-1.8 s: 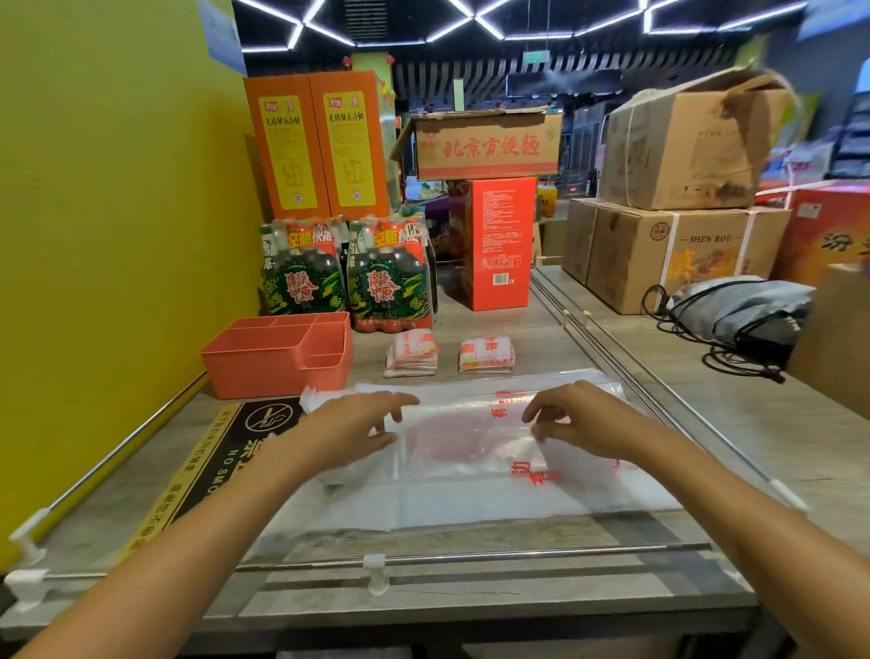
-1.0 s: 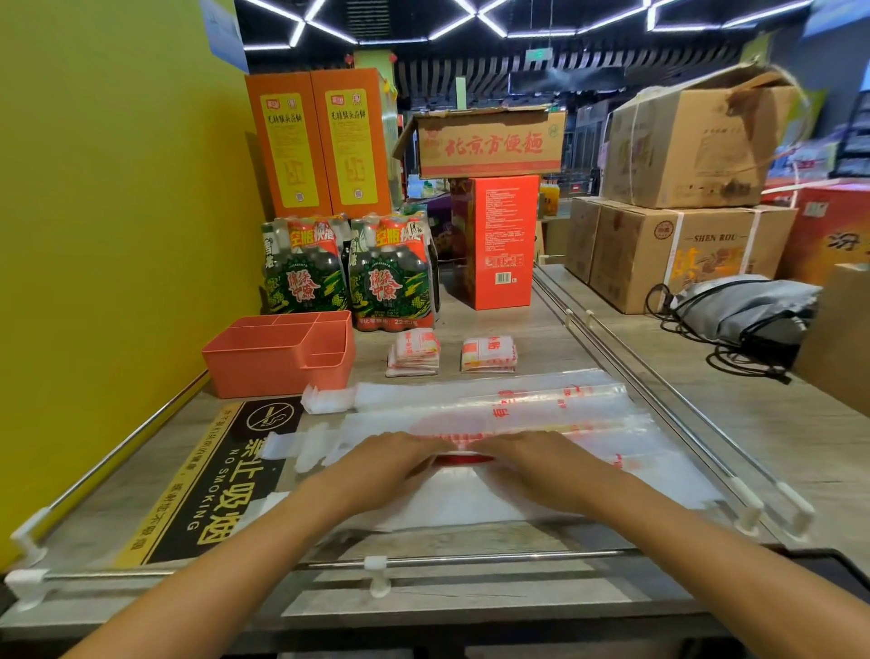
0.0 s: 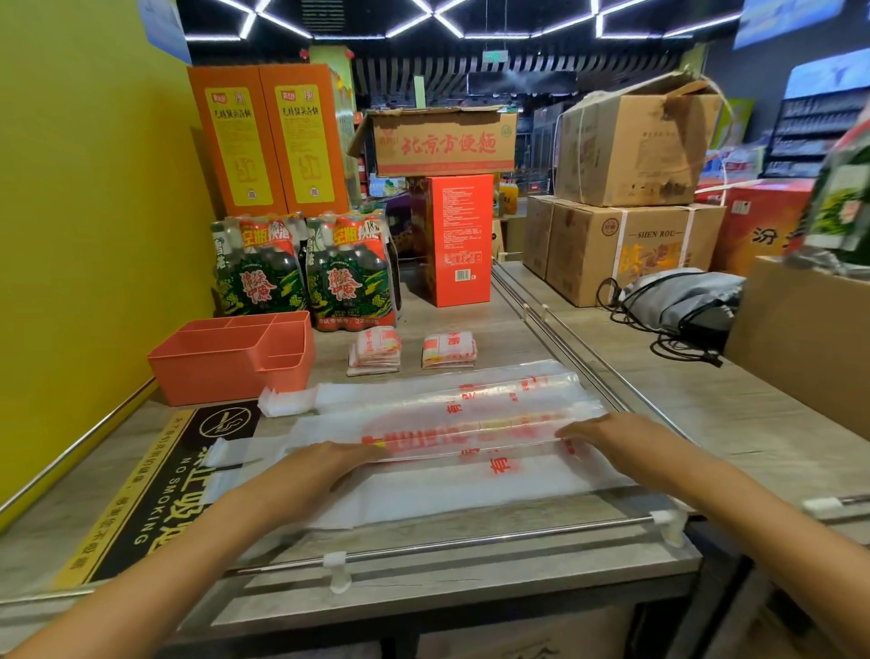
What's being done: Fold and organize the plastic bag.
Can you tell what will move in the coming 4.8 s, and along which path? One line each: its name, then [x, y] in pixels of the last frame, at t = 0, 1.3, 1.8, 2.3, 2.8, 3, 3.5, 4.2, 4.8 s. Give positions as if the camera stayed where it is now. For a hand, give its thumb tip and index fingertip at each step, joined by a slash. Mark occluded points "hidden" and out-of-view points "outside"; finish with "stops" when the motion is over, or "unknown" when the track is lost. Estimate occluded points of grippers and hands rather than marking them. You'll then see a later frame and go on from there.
white plastic bag with red print: [435, 433] [417, 426] [414, 430] [403, 431] [399, 437] [396, 438] [429, 436] [430, 436] [420, 436]
left hand: [364, 466]/[400, 451] [301, 417]/[309, 407] [395, 450]/[395, 409] [376, 449]/[387, 410] [367, 436]/[386, 415] [375, 439]/[394, 420] [362, 441]/[387, 417] [355, 447]/[386, 421] [366, 446]/[389, 428]
right hand: [600, 447]/[551, 430] [515, 394]/[508, 377] [414, 441]/[412, 412] [420, 437]/[405, 417] [407, 447]/[392, 416] [390, 443]/[385, 427] [513, 423]/[494, 404] [584, 421]/[548, 390] [482, 435]/[474, 424]

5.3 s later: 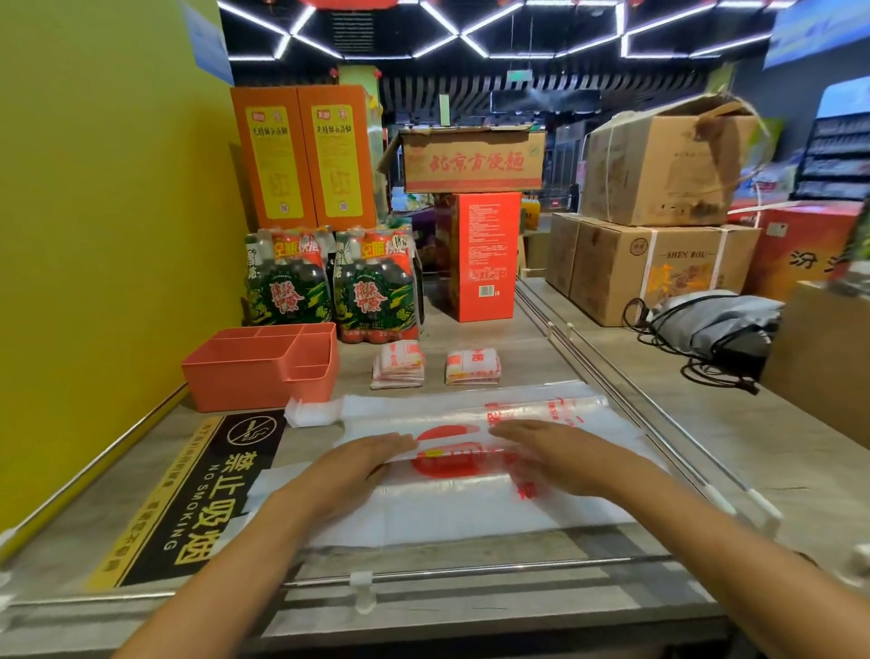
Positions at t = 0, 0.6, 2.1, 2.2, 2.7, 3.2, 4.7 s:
white plastic bag with red print: [449, 454] [432, 464] [463, 461] [465, 462] [467, 462] [472, 462] [462, 465]
left hand: [393, 458]/[415, 439] [352, 495]/[354, 468] [290, 452]/[324, 425] [309, 438]/[338, 413] [378, 460]/[376, 433] [341, 485]/[350, 457] [336, 472]/[333, 441]
right hand: [518, 460]/[492, 428] [451, 479]/[443, 473] [405, 507]/[390, 469] [403, 508]/[390, 468] [402, 508]/[390, 470] [406, 505]/[395, 466] [390, 510]/[376, 462]

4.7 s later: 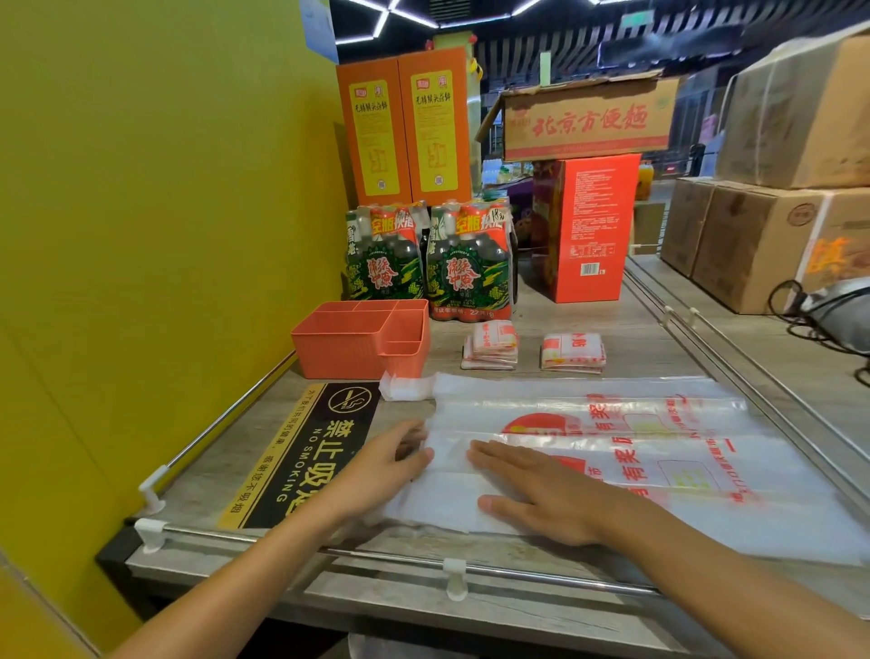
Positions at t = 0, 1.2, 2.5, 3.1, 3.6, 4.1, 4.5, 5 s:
white plastic bag with red print: [564, 461] [569, 458] [578, 458] [584, 454] [600, 469] [582, 467] [584, 444] [580, 447]
left hand: [430, 451]/[426, 419] [436, 469]/[448, 416] [440, 445]/[451, 420] [430, 412]/[431, 404] [468, 412]/[471, 418] [430, 408]/[441, 398] [456, 396]/[472, 396] [451, 420]/[443, 372]
right hand: [485, 498]/[470, 446] [489, 496]/[474, 442] [494, 476]/[486, 456] [504, 444]/[503, 445] [492, 467]/[472, 434] [528, 483]/[502, 446] [532, 458]/[500, 444] [529, 455]/[499, 439]

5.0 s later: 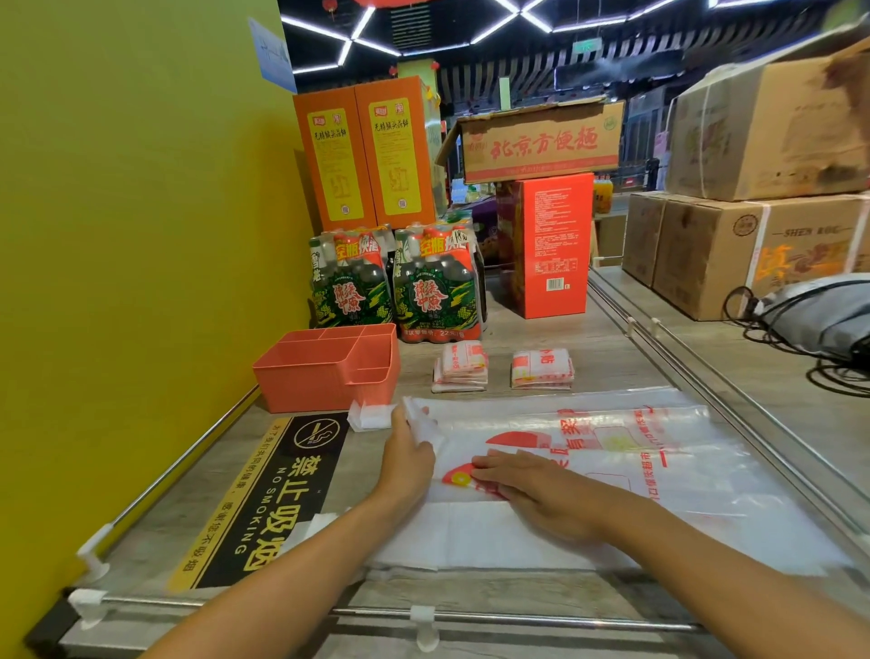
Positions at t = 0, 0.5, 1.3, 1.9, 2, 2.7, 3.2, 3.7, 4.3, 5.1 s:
white plastic bag with red print: [551, 469] [542, 467] [546, 469] [520, 472] [527, 471] [518, 474] [519, 473] [509, 473] [525, 459] [486, 460]
left hand: [420, 450]/[410, 400] [440, 448]/[429, 406] [431, 430]/[444, 423] [473, 457]/[492, 424] [490, 464]/[500, 427] [501, 488]/[501, 447] [499, 488]/[510, 453] [496, 485]/[480, 437] [511, 464]/[513, 438] [429, 439]/[440, 425]
right hand: [501, 482]/[470, 467] [495, 484]/[468, 466] [475, 498]/[463, 459] [531, 490]/[513, 440] [540, 478]/[529, 408] [534, 492]/[521, 441] [546, 485]/[527, 458] [544, 514]/[525, 472] [548, 509]/[532, 451] [543, 512]/[519, 471]

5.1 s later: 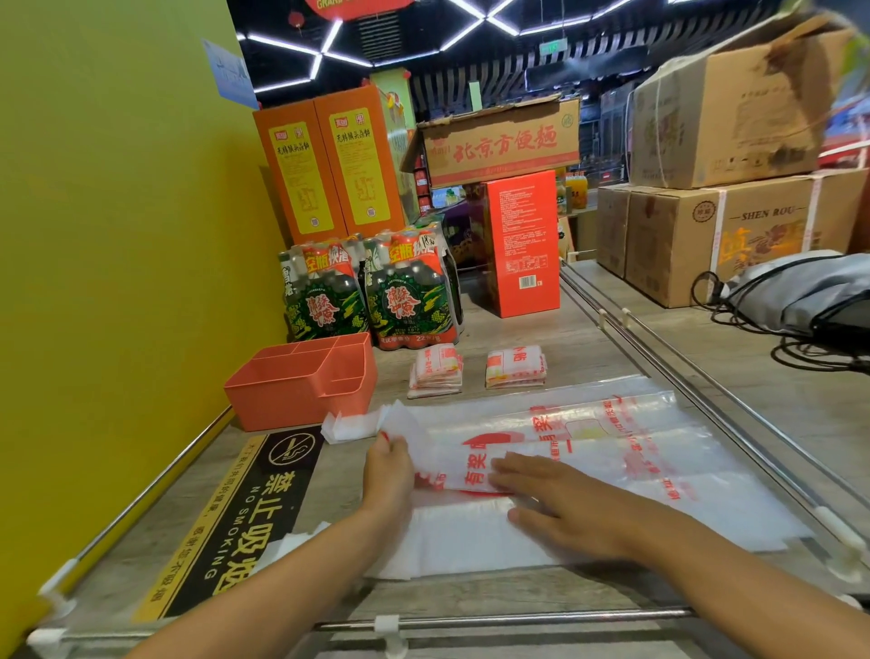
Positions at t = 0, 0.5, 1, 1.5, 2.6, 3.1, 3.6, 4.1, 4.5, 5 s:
white plastic bag with red print: [455, 462] [490, 465] [496, 472] [489, 475] [479, 444] [490, 458] [488, 467] [489, 468] [475, 464] [482, 452]
left hand: [399, 445]/[411, 430] [475, 472]/[491, 440] [492, 493]/[506, 454] [500, 502]/[481, 446] [463, 432]/[479, 428] [478, 460]/[474, 411] [458, 479]/[473, 436] [461, 480]/[484, 439] [447, 481]/[444, 433] [471, 450]/[481, 447]
right hand: [510, 509]/[488, 470] [510, 510]/[487, 481] [515, 506]/[489, 483] [514, 516]/[499, 468] [513, 523]/[500, 465] [512, 530]/[497, 478] [513, 532]/[496, 475] [508, 515]/[498, 457] [507, 524]/[497, 462] [508, 524]/[500, 457]

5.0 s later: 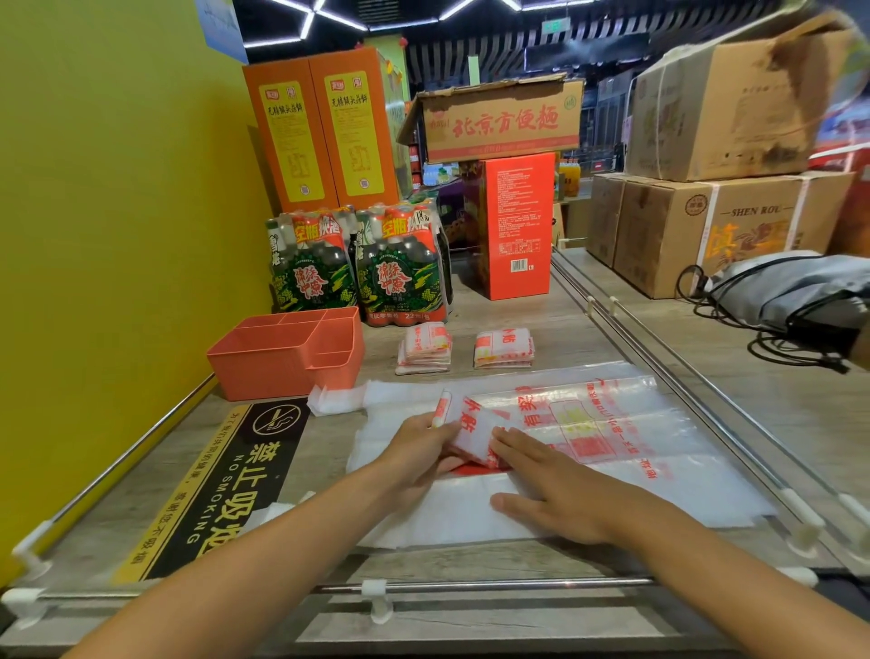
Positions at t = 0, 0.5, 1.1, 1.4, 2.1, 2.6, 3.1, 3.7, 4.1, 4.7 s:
white plastic bag with red print: [470, 428] [476, 398] [503, 367] [504, 333] [498, 339] [510, 348] [507, 346] [508, 335] stops
left hand: [460, 426]/[469, 424] [462, 411]/[471, 395] [471, 370]/[460, 343] [471, 339]/[483, 325] [504, 367]/[495, 338] [518, 371]/[502, 333] [515, 374]/[501, 335] [518, 356]/[506, 318] [485, 454]/[505, 402] [455, 533]/[467, 505]
right hand: [494, 497]/[488, 433] [509, 412]/[520, 388] [526, 373]/[537, 359] [526, 335]/[543, 314] [512, 332]/[511, 311] [507, 358]/[504, 334] [499, 362]/[511, 342] [510, 331]/[516, 309] [520, 446]/[497, 392] [513, 536]/[494, 494]

